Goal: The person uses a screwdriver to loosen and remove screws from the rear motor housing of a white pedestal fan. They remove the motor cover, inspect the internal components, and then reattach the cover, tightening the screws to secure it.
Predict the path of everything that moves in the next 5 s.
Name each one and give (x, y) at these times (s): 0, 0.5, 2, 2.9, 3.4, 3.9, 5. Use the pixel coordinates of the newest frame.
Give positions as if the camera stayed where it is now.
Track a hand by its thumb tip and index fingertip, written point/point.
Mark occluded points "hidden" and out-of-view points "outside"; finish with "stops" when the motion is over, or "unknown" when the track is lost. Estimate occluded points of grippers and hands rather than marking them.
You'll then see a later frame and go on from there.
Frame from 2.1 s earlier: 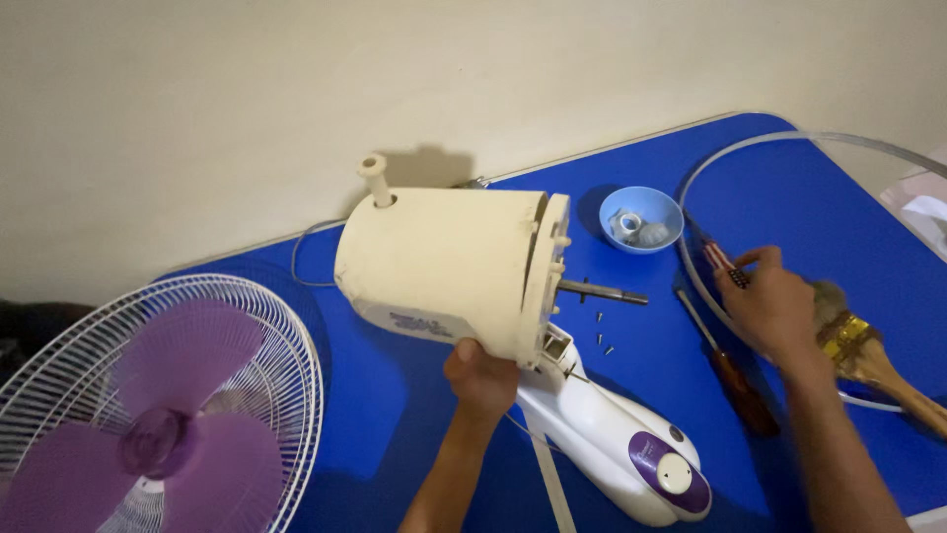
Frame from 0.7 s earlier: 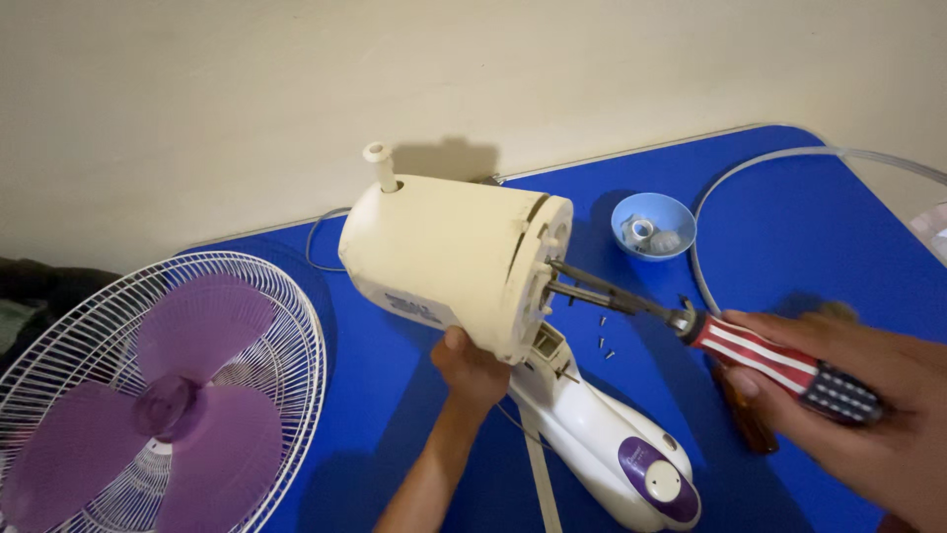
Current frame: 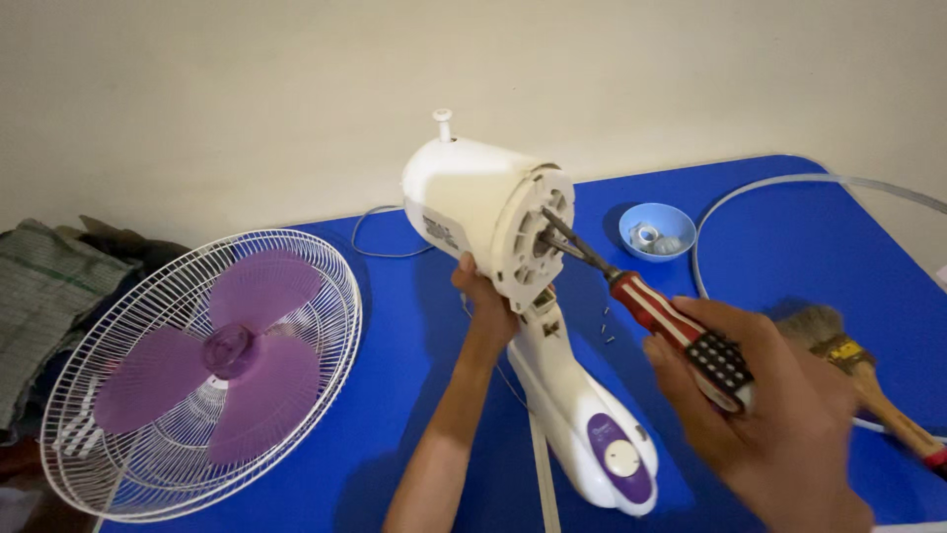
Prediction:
white fan body with motor housing: (525, 289) (513, 291) (543, 301) (552, 297) (572, 301) (590, 308) (579, 325)
stars-and-stripes screwdriver: (639, 299) (621, 292) (657, 327) (704, 291) (734, 264) (762, 236) (764, 252)
left hand: (457, 258)/(521, 242) (436, 258)/(514, 239) (467, 265)/(513, 242) (491, 285)/(524, 257) (506, 295)/(537, 265) (538, 312)/(564, 276) (520, 344)/(536, 305)
right hand: (656, 346)/(695, 305) (649, 342)/(699, 292) (700, 380)/(786, 362) (798, 327)/(847, 291) (836, 259)/(855, 251) (838, 235)/(814, 236) (867, 233)/(827, 234)

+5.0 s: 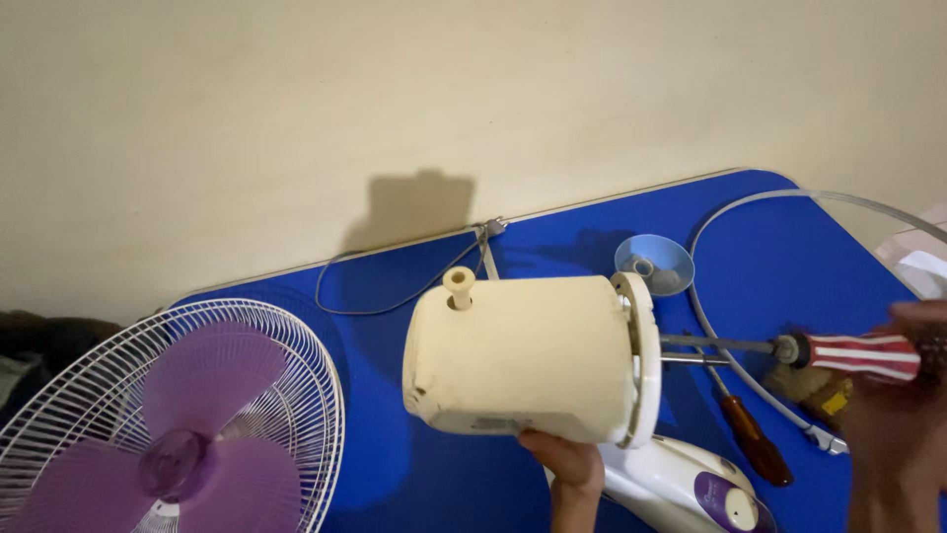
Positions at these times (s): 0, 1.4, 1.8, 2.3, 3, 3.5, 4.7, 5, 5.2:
white fan body with motor housing: (584, 407) (533, 408) (530, 415) (520, 412) (526, 412) (519, 394) (516, 413) (519, 409) (521, 407)
stars-and-stripes screwdriver: (811, 351) outside outside outside outside (716, 468) outside stops
left hand: (522, 439)/(530, 379) (451, 334)/(558, 341) (440, 355)/(553, 349) (436, 355)/(549, 346) (439, 352)/(554, 343) (480, 342)/(533, 337) (556, 454)/(496, 403) stops
right hand: (943, 350)/(886, 338) outside outside outside outside (707, 484)/(720, 440) (582, 390)/(602, 316) (597, 368)/(608, 320) (568, 416)/(617, 314)

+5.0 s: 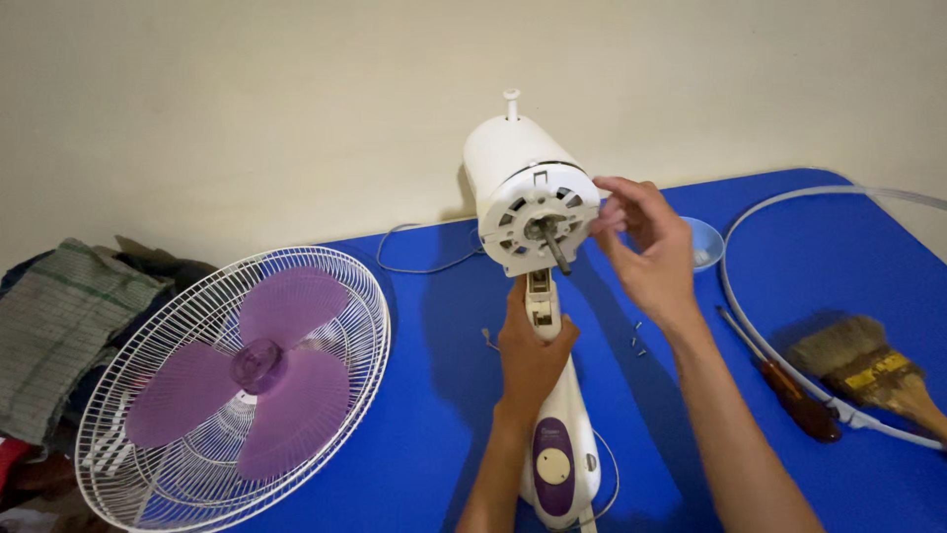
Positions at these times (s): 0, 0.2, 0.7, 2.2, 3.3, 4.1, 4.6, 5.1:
small metal screw: (642, 352) (642, 352) (642, 352) (642, 352) (626, 297) (600, 238) (569, 215) (573, 208)
right hand: (592, 223)/(596, 178) (568, 258)/(601, 170) (539, 278)/(539, 170) (657, 352)/(650, 333) (636, 309)/(632, 296) (608, 243)/(613, 235) (573, 224)/(577, 212) (581, 219)/(579, 204)

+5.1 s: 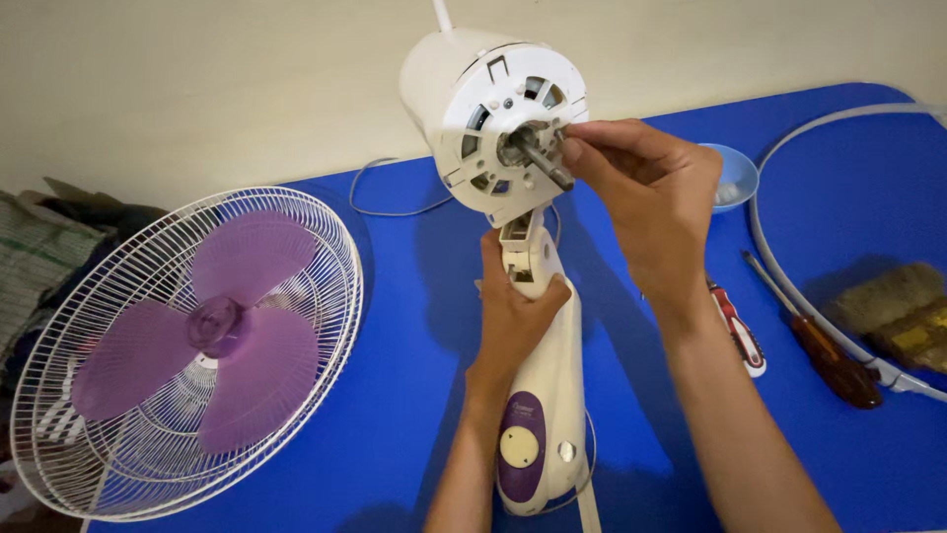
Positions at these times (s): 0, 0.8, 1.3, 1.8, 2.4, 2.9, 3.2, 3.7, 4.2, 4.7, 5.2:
white fan body with motor housing: (518, 230) (529, 232) (547, 246) (541, 240) (529, 240) stops
small metal screw: (642, 305) (642, 305) (642, 305) (642, 305) (642, 305) (642, 305) hidden hidden hidden (601, 266) (536, 213)
left hand: (558, 276)/(518, 225) (565, 290)/(528, 232) (577, 305)/(547, 247) (571, 290)/(536, 233) (562, 268)/(517, 228) (558, 271)/(510, 228) (563, 277)/(516, 231) stops
right hand: (573, 149)/(570, 129) (581, 141)/(655, 56) (628, 162)/(595, 120) (587, 182)/(637, 136) (570, 168)/(595, 116) (669, 235)/(666, 221) (634, 319)/(650, 302) (654, 303)/(650, 287) (658, 328)/(647, 318) (617, 276)/(604, 256) (544, 224)/(550, 207)

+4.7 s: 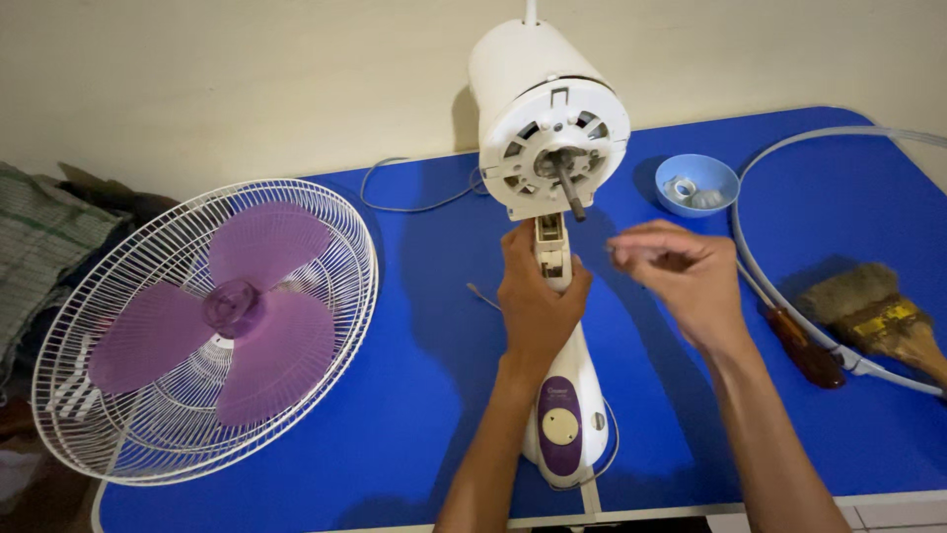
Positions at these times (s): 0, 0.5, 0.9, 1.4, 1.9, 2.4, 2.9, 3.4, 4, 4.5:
small metal screw: (611, 252) (558, 202) (554, 194) (561, 192) hidden hidden hidden hidden hidden hidden
small metal screw: (651, 274) (651, 274) (651, 274) (651, 274) (651, 274) (651, 274) (651, 274) (618, 262) (573, 246) (537, 198)
left hand: (576, 260)/(531, 214) (578, 261)/(534, 213) (577, 262)/(540, 218) (579, 261)/(538, 214) (578, 262)/(539, 217) (579, 262)/(543, 219) (577, 262)/(543, 219) (575, 263)/(537, 219) (582, 263)/(541, 223) (589, 264)/(547, 229)
right hand: (625, 260)/(615, 242) (567, 211)/(573, 197) (565, 206)/(572, 189) (566, 202)/(570, 195) (583, 202)/(588, 237) (596, 205)/(607, 242) (670, 293)/(669, 280) (650, 293)/(648, 278) (584, 255)/(579, 246) (551, 219)/(548, 203)

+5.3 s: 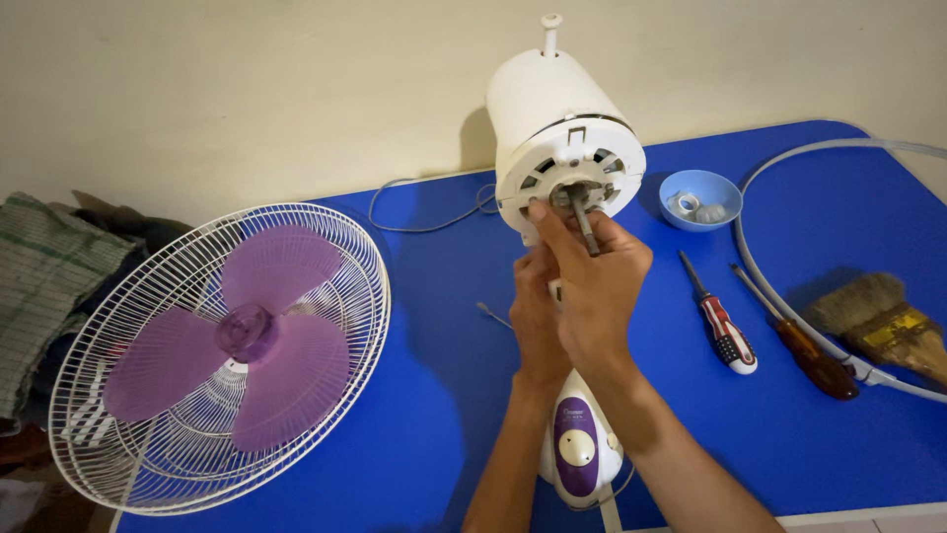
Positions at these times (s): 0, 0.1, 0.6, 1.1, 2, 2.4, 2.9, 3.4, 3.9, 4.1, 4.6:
stars-and-stripes screwdriver: (713, 311) (713, 311) (713, 311) (715, 308) (681, 308) (671, 294) (673, 299) (677, 290) (716, 268) (713, 273) (698, 279)
left hand: (595, 284)/(552, 245) (589, 282)/(561, 245) (590, 280)/(549, 246) (589, 277)/(547, 248) (589, 280)/(546, 249) (590, 279)/(546, 249) (591, 277)/(547, 248) (590, 278)/(547, 247) (588, 279)/(540, 234) (590, 284)/(534, 224) (586, 277)/(528, 223)
right hand: (538, 209)/(545, 221) (535, 207)/(547, 239) (552, 217)/(566, 248) (703, 343)/(748, 301) (682, 359)/(715, 306) (672, 340)/(705, 291) (673, 346)/(706, 298) (680, 347)/(724, 297) (746, 320)/(807, 286) (739, 329)/(798, 295) (721, 352)/(801, 310)

